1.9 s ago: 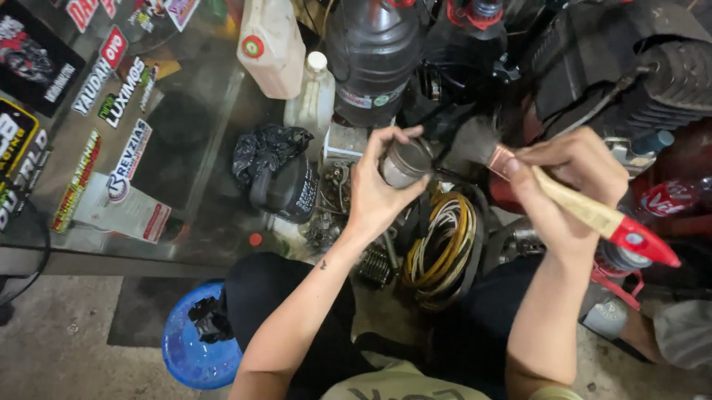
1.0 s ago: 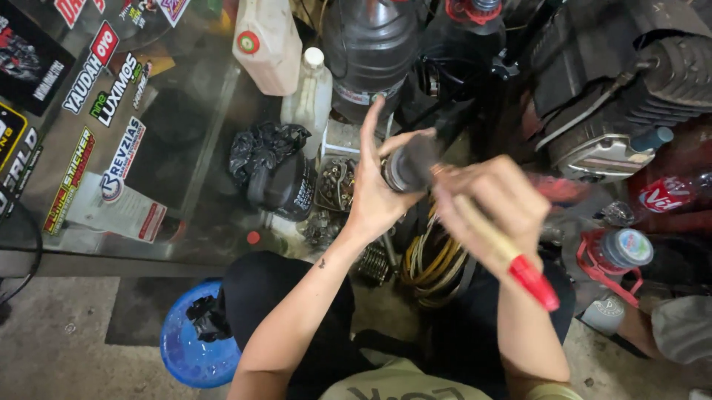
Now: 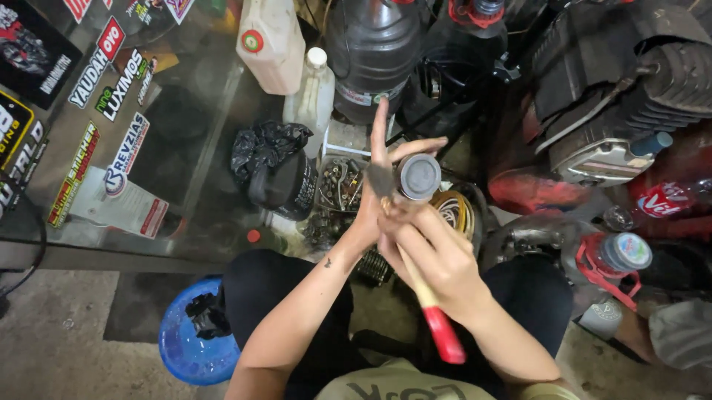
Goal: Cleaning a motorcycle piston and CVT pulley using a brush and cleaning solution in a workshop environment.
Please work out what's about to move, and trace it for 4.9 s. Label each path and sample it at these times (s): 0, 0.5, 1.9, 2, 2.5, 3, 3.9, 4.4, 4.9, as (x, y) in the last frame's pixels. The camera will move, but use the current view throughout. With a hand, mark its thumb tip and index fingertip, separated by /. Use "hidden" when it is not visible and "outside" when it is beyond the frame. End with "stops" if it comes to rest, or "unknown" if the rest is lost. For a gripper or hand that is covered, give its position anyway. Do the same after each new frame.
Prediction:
silver motorcycle piston: (418, 178) (411, 176) (398, 165) (396, 162) (399, 166) (400, 165) (404, 176) stops
wooden paintbrush with red tip: (414, 272) (435, 277) (481, 257) (496, 235) (505, 223) (534, 206) (534, 219) (563, 216) (515, 231)
left hand: (423, 203)/(380, 100) (443, 189)/(369, 96) (433, 180)/(357, 91) (432, 180)/(358, 91) (434, 184)/(421, 121) (429, 184)/(411, 120) (432, 208)/(422, 166) (427, 204)/(418, 162) (430, 203)/(419, 159)
right hand: (388, 220)/(394, 224) (391, 231)/(388, 227) (427, 217)/(434, 224) (436, 202)/(444, 212) (452, 188)/(459, 191) (474, 167)/(481, 179) (465, 188)/(473, 187) (486, 183)/(493, 183) (453, 201)/(459, 199)

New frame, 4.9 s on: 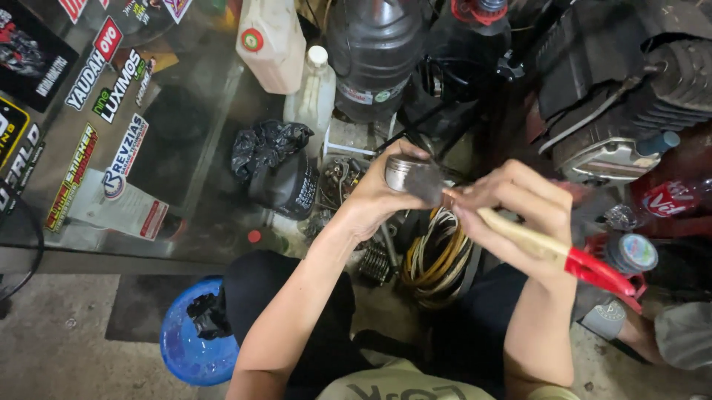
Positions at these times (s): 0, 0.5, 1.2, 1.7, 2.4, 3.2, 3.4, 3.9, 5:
silver motorcycle piston: (407, 173) (405, 167) (409, 157) (403, 165) (402, 157) (409, 165) (405, 165) (408, 166) (412, 165)
wooden paintbrush with red tip: (523, 237) (549, 213) (519, 232) (544, 219) (501, 229) (483, 232) (521, 214) (525, 253) (454, 243)
left hand: (434, 205)/(424, 161) (436, 196)/(414, 165) (406, 143)/(426, 145) (388, 133)/(415, 142) (393, 128)/(398, 131) (424, 178)/(414, 144) (421, 175)/(411, 143) (415, 167)/(411, 129) (420, 178)/(417, 146)
right hand: (459, 205)/(465, 203) (484, 185)/(491, 186) (451, 206)/(457, 204) (476, 189)/(486, 191) (452, 197)/(456, 203) (435, 204)/(441, 203) (463, 173)/(469, 184) (460, 200)/(461, 199) (417, 217)/(420, 220)

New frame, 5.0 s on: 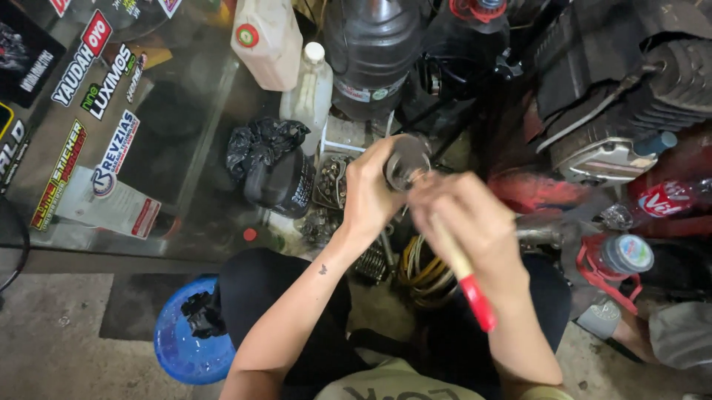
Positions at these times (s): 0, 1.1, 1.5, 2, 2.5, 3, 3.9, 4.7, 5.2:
wooden paintbrush with red tip: (448, 244) (510, 218) (513, 223) (515, 222) (486, 222) (525, 204) (546, 211) (560, 191) (540, 201)
left hand: (415, 177)/(412, 144) (420, 176)/(395, 138) (424, 168)/(394, 136) (424, 172)/(399, 139) (413, 175)/(397, 137) (411, 180)/(405, 139) (431, 181)/(401, 148) (383, 135)/(418, 171) (393, 137)/(419, 164)
right hand: (411, 218)/(413, 221) (450, 174)/(456, 179) (452, 177)/(459, 182) (452, 185)/(464, 187) (436, 186)/(444, 188) (467, 157)/(479, 168) (480, 168)/(491, 173) (499, 148)/(511, 155) (475, 166)/(486, 167)

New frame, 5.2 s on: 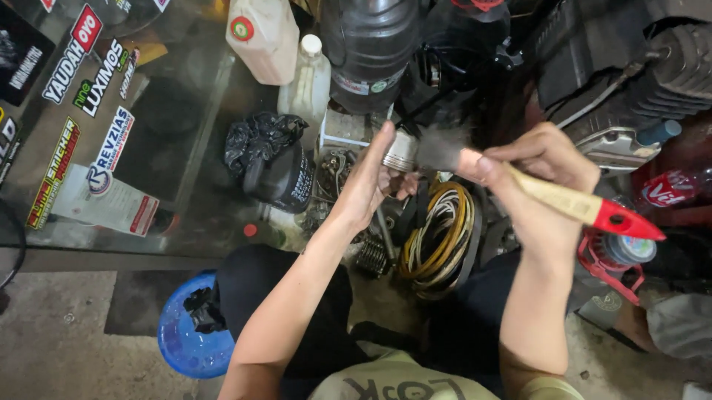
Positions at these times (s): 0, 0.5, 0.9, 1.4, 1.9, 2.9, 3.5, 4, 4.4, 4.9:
silver motorcycle piston: (400, 151) (397, 154) (394, 157) (398, 159) (400, 163) (404, 180) (395, 168) (392, 149) (404, 146) (401, 147)
wooden paintbrush with red tip: (543, 192) (523, 193) (526, 198) (499, 204) (494, 197) (522, 192) (525, 194) (538, 186) (531, 185) (545, 181)
left hand: (392, 129)/(419, 157) (387, 130)/(414, 164) (382, 134)/(408, 145) (381, 133)/(405, 153) (388, 136)/(402, 153) (400, 153)/(412, 178) (380, 143)/(400, 167) (371, 130)/(392, 130) (380, 129)/(402, 128) (380, 127)/(399, 141)
right hand: (476, 157)/(488, 159) (463, 161)/(475, 161) (453, 166)/(470, 165) (437, 168)/(451, 167) (438, 173)/(444, 164) (454, 180)/(460, 175) (457, 177)/(466, 177) (472, 165)/(478, 166) (469, 161)/(478, 156) (486, 155)/(496, 150)

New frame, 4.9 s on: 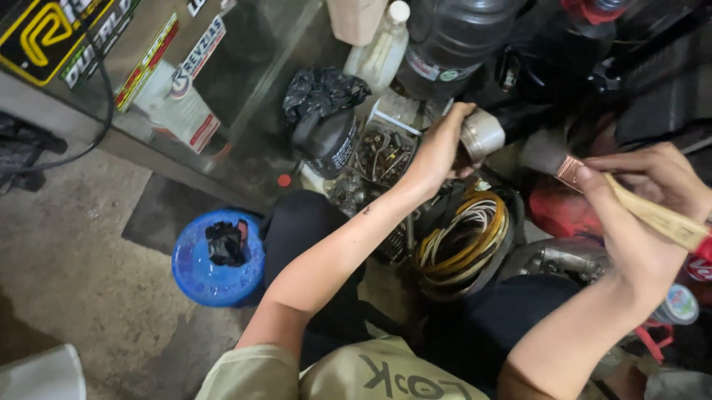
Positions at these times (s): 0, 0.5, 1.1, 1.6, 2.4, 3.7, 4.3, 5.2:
silver motorcycle piston: (481, 133) (467, 136) (462, 136) (463, 137) (464, 133) (463, 135) (463, 153) (463, 157)
wooden paintbrush with red tip: (636, 206) (630, 212) (515, 218) (486, 211) (507, 202) (572, 212) (544, 218) (564, 231)
left hand: (468, 106)/(479, 126) (454, 110)/(471, 124) (451, 120)/(460, 114) (440, 130)/(458, 120) (441, 123)/(462, 119) (467, 106)/(482, 114) (471, 109)/(478, 129) (477, 121)/(484, 138)
right hand: (576, 163)/(589, 160) (562, 165)/(569, 168) (505, 162)/(504, 156) (470, 180)/(469, 176) (490, 168)/(492, 167) (529, 156)/(538, 158) (518, 179)/(511, 174) (521, 181)/(514, 184)

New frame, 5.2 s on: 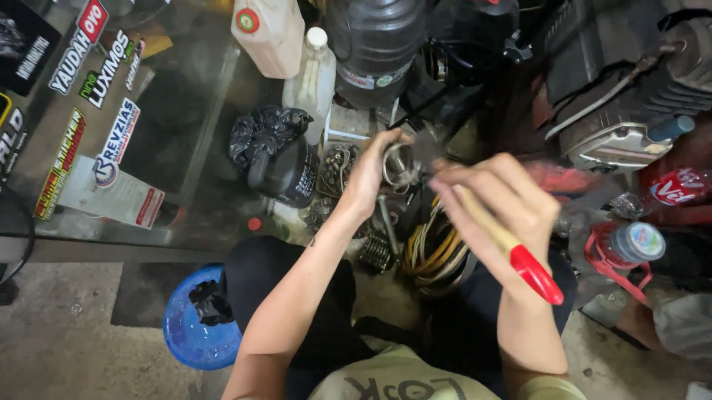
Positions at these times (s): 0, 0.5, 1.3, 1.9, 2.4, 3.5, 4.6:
silver motorcycle piston: (402, 164) (398, 164) (402, 164) (397, 166) (401, 165) (390, 144) (386, 150)
wooden paintbrush with red tip: (486, 222) (497, 206) (472, 183) (458, 199) (496, 154) (561, 162) (569, 138)
left hand: (402, 129)/(416, 141) (386, 134)/(406, 144) (396, 139)/(405, 157) (396, 131)/(400, 142) (392, 137)/(405, 163) (416, 149)/(398, 118) (392, 164)/(385, 144)
right hand: (436, 185)/(431, 189) (437, 168)/(442, 174) (422, 157)/(422, 158) (403, 181)/(404, 178) (446, 136)/(453, 128) (503, 127)/(513, 124) (517, 120)/(524, 116)

